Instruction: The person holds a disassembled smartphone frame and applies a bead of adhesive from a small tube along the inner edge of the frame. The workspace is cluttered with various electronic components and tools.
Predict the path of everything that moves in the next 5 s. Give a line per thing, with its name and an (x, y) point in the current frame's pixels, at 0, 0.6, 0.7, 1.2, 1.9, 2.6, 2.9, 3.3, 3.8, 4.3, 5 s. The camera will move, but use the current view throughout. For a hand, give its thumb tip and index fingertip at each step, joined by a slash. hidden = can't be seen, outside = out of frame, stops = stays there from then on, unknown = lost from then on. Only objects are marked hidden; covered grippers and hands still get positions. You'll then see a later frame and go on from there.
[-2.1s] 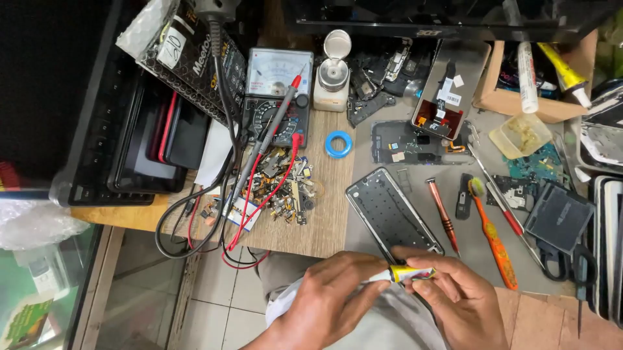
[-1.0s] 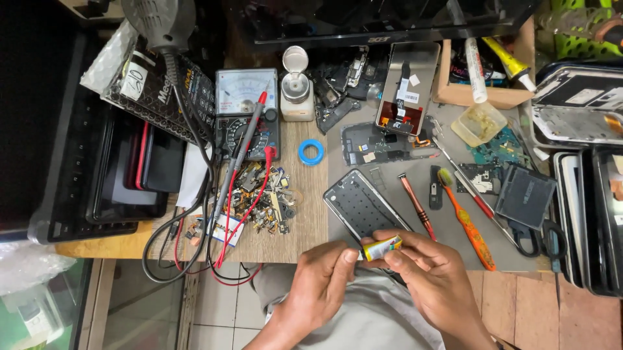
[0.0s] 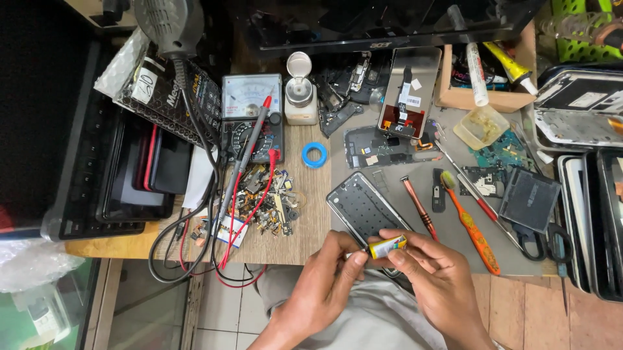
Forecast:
yellow glue tube: (386, 247) (410, 228) (405, 231) (395, 252) (423, 236) (410, 236) (411, 234) (407, 233) (405, 246) (400, 262) (398, 267)
small white glue cap: hidden (332, 230) (334, 234) (342, 250) (354, 249) (354, 246) (355, 245) (355, 244) (345, 243) (346, 250) (344, 252)
left hand: (358, 258)/(355, 260) (347, 236)/(339, 217) (357, 241)/(364, 231) (360, 252)/(366, 248) (372, 243)/(375, 234) (376, 241)/(378, 239) (374, 238)/(376, 231) (373, 238)/(380, 231) (365, 238)/(374, 239) (367, 243)/(374, 241) (368, 246)/(375, 249)
right hand: (393, 253)/(384, 235) (421, 236)/(410, 217) (415, 240)/(403, 221) (403, 268)/(393, 243) (432, 249)/(424, 224) (418, 243)/(409, 229) (419, 240)/(412, 229) (417, 239)/(406, 227) (403, 257)/(404, 238) (418, 277)/(405, 261) (404, 280)/(398, 269)

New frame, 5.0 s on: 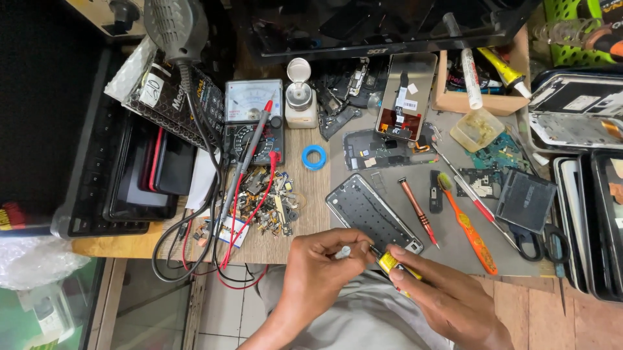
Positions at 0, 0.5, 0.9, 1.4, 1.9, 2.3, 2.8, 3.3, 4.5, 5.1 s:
yellow glue tube: (395, 267) (398, 261) (411, 255) (404, 245) (401, 258) (412, 251) (412, 255) (397, 274) (457, 240) (444, 239)
small white glue cap: (343, 253) (346, 248) (348, 248) (345, 249) (340, 247) (340, 249) (341, 254) (337, 254) hidden (324, 182)
left hand: (366, 246)/(372, 249) (366, 240)/(375, 242) (371, 244)/(376, 240) (372, 244)/(376, 235) (363, 242)/(369, 237) (368, 239)/(372, 235) (368, 246)/(376, 241) (366, 250)/(371, 250) (349, 167)/(342, 172) (346, 175)/(343, 162)
right hand: (401, 280)/(395, 268) (413, 280)/(404, 259) (411, 269)/(414, 245) (418, 252)/(407, 247) (399, 268)/(409, 249) (417, 264)/(417, 240) (412, 268)/(417, 244) (405, 275)/(403, 270) (461, 257)/(461, 230) (443, 256)/(446, 234)

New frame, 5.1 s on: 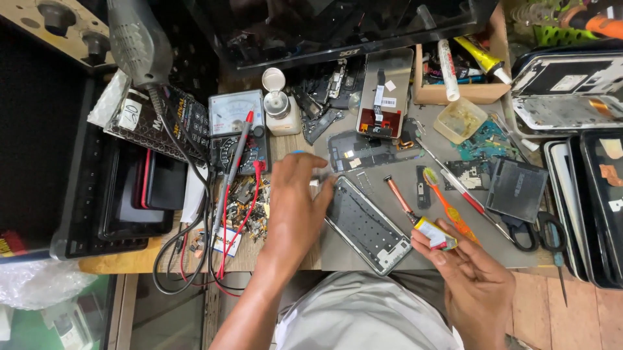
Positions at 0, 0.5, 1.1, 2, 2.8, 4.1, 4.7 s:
yellow glue tube: (434, 234) (413, 239) (387, 262) (395, 259) (407, 202) (402, 217) (397, 235)
black smartphone frame: (364, 225) (364, 225) (364, 225) (364, 225) (363, 231) (375, 283) (382, 287)
left hand: (330, 179)/(325, 166) (366, 247)/(350, 211) (400, 273)/(391, 255) (361, 249)/(344, 230) (291, 220)/(312, 211) (317, 217)/(367, 202) (341, 216)/(387, 205)
right hand: (433, 252)/(437, 229) (422, 250)/(411, 230) (403, 272)/(394, 233) (406, 264)/(396, 247) (416, 211)/(413, 194) (407, 223)/(403, 201) (409, 242)/(404, 219)

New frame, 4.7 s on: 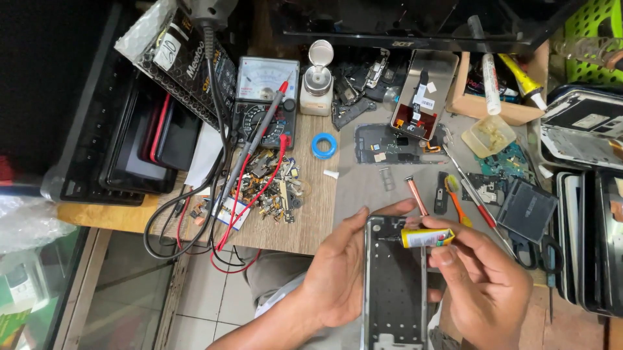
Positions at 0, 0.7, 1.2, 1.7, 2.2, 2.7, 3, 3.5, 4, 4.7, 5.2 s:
yellow glue tube: (425, 237) (422, 250) (448, 244) (473, 255) (483, 260) (467, 231) (465, 226) (468, 225) (469, 228) (507, 246) (500, 251)
black smartphone frame: (396, 287) (368, 241) (427, 262) (448, 265) (455, 264) (439, 231) (436, 227) (438, 224) (437, 227) (474, 254) (468, 260)
silver-backed phone display with flex cable: (424, 94) (424, 94) (424, 94) (423, 102) (424, 121) hidden hidden hidden hidden (401, 104) (411, 102)
left hand: (368, 209)/(416, 206) (318, 189)/(359, 170) (417, 131)/(397, 103) (415, 115)/(397, 69) (402, 144)/(400, 113) outside outside unknown
right hand: (440, 247)/(433, 223) (444, 256)/(419, 245) (469, 244)/(442, 230) (499, 261)/(467, 239) (508, 263)/(475, 244) (487, 234)/(460, 218) (485, 232)/(461, 215) (488, 229)/(462, 211) (492, 233)/(464, 213) (536, 252)/(503, 231) (530, 259)/(495, 232)

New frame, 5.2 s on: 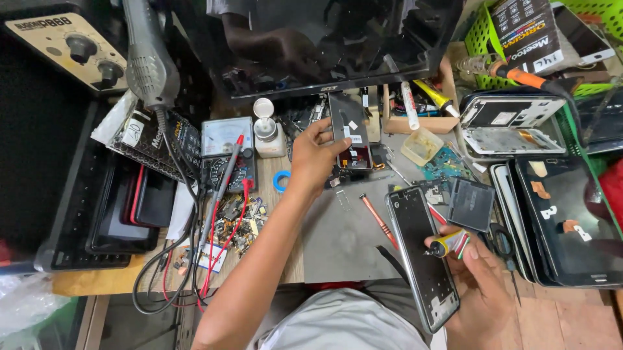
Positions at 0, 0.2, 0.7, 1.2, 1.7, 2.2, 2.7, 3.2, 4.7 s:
yellow glue tube: (448, 245) (444, 242) (418, 246) (375, 257) (380, 263) (326, 282) (327, 281) (379, 245) (341, 255)
black smartphone frame: (422, 259) (418, 254) (394, 256) (337, 244) (330, 257) (348, 265) (357, 268) (353, 276) (368, 281)
left hand: (348, 141)/(332, 119) (348, 139)/(328, 114) (299, 245)/(326, 266) (295, 203)/(350, 192) (315, 216)/(337, 201) (338, 223)/(361, 227) (348, 227)/(363, 229) (349, 244)/(370, 233) (349, 248)/(363, 260)
right hand: (470, 246)/(443, 229) (464, 248)/(438, 228) (438, 247)/(414, 232) (382, 264)/(377, 242) (386, 264)/(382, 247) (336, 286)/(328, 269) (339, 287)/(330, 267) (387, 249)/(384, 224) (351, 257)/(347, 243)

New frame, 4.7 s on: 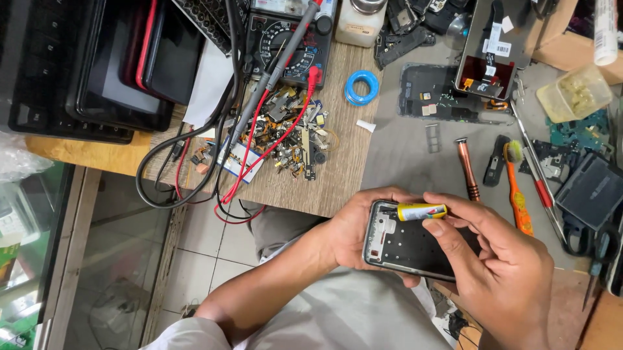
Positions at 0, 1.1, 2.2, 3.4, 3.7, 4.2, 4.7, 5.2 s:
left hand: (416, 199)/(436, 219) (417, 196)/(439, 219) (416, 196)/(437, 221) (416, 198)/(438, 213) (416, 196)/(438, 211) (421, 192)/(450, 224) (421, 191)/(449, 224) (422, 191)/(462, 218)

